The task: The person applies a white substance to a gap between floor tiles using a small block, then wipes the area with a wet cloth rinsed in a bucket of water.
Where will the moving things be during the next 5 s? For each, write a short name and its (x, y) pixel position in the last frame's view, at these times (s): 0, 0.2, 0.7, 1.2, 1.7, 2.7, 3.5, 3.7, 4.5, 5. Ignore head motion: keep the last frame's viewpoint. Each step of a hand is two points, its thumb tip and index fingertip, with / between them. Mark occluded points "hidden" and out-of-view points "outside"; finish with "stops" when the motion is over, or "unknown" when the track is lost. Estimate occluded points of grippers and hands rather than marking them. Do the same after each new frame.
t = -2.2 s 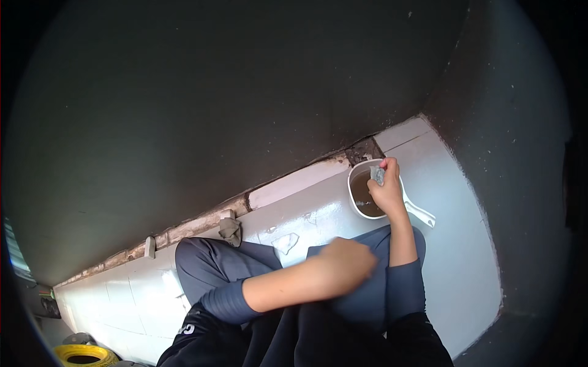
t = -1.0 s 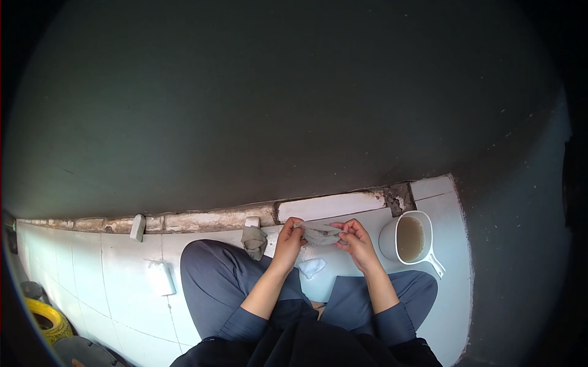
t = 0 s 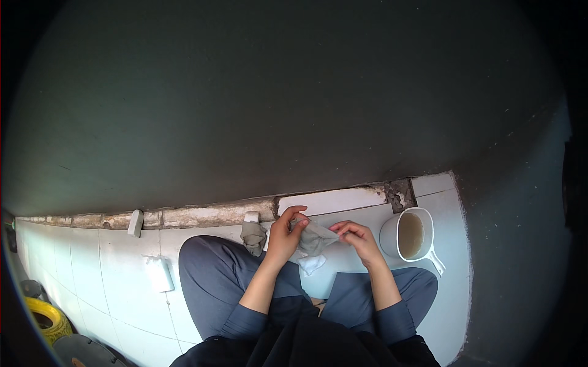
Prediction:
thin grey wet cloth: (316, 239) (319, 245) (301, 203) (306, 199) (314, 198) (339, 196) (361, 197) (374, 195) (385, 197) (383, 196)
left hand: (307, 222)/(306, 209) (309, 225)/(309, 211) (288, 215)/(279, 198) (296, 220)/(287, 206) (303, 222)/(295, 209) (310, 226)/(306, 210) (329, 246)/(329, 230) (329, 247)/(329, 230) (334, 247)/(335, 231) (333, 248)/(334, 231)
right hand: (342, 238)/(338, 237) (349, 234)/(345, 234) (311, 222)/(306, 210) (292, 219)/(292, 203) (297, 219)/(297, 202) (323, 208)/(324, 196) (345, 203)/(356, 192) (358, 198)/(371, 189) (366, 197)/(379, 189) (362, 195)/(377, 188)

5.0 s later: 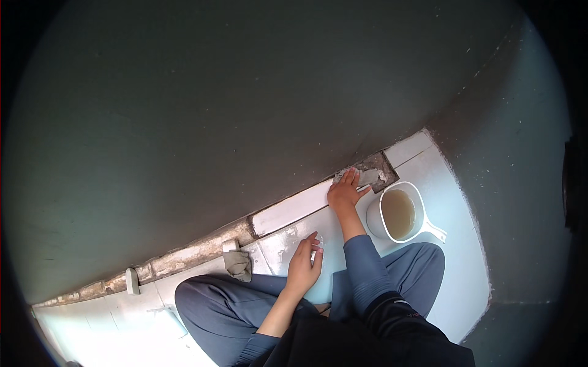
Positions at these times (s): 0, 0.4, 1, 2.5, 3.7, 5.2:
thin grey wet cloth: (358, 177) (361, 177) (359, 175) (352, 178) (342, 180) (292, 208)
left hand: (320, 251)/(315, 234) (321, 251)/(316, 234) (319, 251)/(316, 234) (295, 242)/(291, 230) (255, 243)/(246, 233) (256, 244)/(247, 233)
right hand: (336, 184)/(349, 170) (338, 186)/(349, 174) (333, 184)/(347, 171) (327, 192)/(340, 178) (326, 195)/(332, 180) (269, 225)/(273, 222)

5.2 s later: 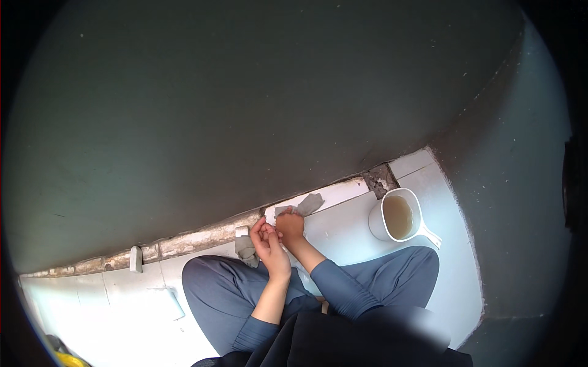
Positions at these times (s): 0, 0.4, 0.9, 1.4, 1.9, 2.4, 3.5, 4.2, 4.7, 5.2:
thin grey wet cloth: (304, 206) (291, 203) (406, 192) (376, 213) (378, 214) (379, 210) (382, 205) (397, 200) (400, 197) (392, 198)
left hand: (272, 228)/(265, 218) (263, 230)/(253, 217) (349, 245)/(348, 227) (382, 236)/(382, 221) (387, 241)/(390, 227) (386, 240)/(390, 227) (382, 213)/(382, 204) (397, 203)/(400, 185) (395, 204)/(395, 186) (398, 212)/(400, 192)
right hand: (281, 219)/(285, 217) (309, 189)/(301, 191) (436, 187)/(428, 182) (382, 219)/(384, 204) (382, 218)/(387, 203) (384, 217)/(388, 209) (386, 209)/(385, 206) (392, 196)/(394, 194) (403, 184)/(393, 197) (401, 187)/(393, 201)

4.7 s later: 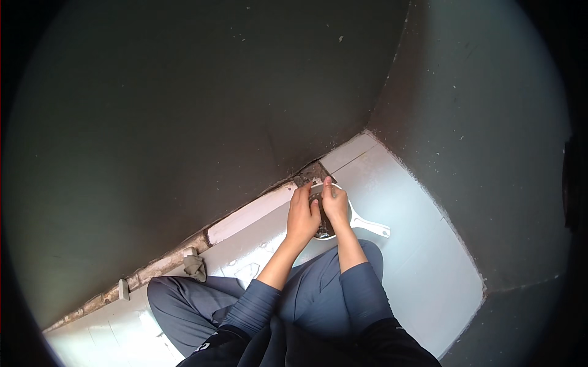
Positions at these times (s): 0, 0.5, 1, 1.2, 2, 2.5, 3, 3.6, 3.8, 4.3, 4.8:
thin grey wet cloth: (332, 193) (326, 195) (309, 190) (240, 205) (175, 255) stops
white block with grey wrapping: (194, 265) (194, 265) (194, 265) (194, 265) (195, 261) (210, 248) (239, 252) (311, 228) (337, 201) (329, 213) (289, 190)
left hand: (315, 202)/(311, 184) (320, 209)/(315, 189) (247, 242)/(234, 222) (201, 256)/(186, 240) (152, 262)/(146, 256) (184, 256)/(178, 247) (246, 257)/(243, 235) (319, 237)/(312, 222) (322, 243)/(317, 227) (294, 266)/(298, 257) (287, 262)/(290, 253)
right hand: (325, 179)/(323, 195) (330, 182)/(326, 198) (297, 186)/(300, 184) (239, 216)/(232, 197) (193, 263)/(208, 239) (217, 254)/(221, 231) (250, 261)/(253, 233) (327, 216)/(324, 210) (335, 203)/(345, 191) (325, 221)/(325, 206) (287, 194)/(299, 184)

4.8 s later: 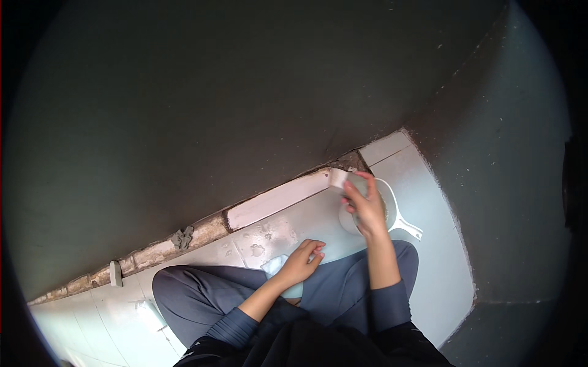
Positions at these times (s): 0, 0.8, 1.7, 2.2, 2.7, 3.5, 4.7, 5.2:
white block with grey wrapping: (348, 183) (316, 184) (302, 194) (323, 182) (316, 183) (325, 185) (280, 205) (299, 188)
left hand: (322, 256)/(325, 246) (306, 272)/(304, 265) (300, 269)/(301, 264) (294, 267)/(297, 262) (297, 268)/(301, 263) stops
right hand: (342, 185)/(352, 175) (310, 193)/(311, 178) (306, 199)/(308, 183) (313, 192)/(319, 178) (313, 193)/(318, 179) (316, 193)/(320, 180) (284, 211)/(286, 195) (296, 199)/(299, 186)

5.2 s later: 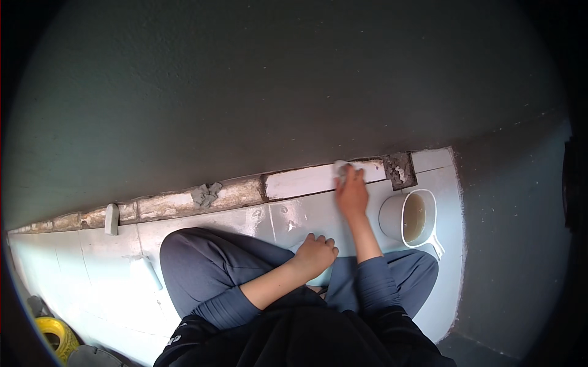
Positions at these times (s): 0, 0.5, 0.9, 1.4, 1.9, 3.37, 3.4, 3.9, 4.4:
white block with grey wrapping: (343, 171) (359, 173) (365, 173) (345, 177) (339, 175) (360, 168) (365, 168) (365, 167) (353, 169)
right hand: (339, 182)/(347, 170) (355, 178)/(362, 167) (359, 178)/(368, 161) (340, 179)/(351, 165) (340, 177)/(350, 162) (351, 171)/(366, 164) (356, 169)/(372, 164) (353, 170)/(370, 163) (347, 170)/(364, 163)

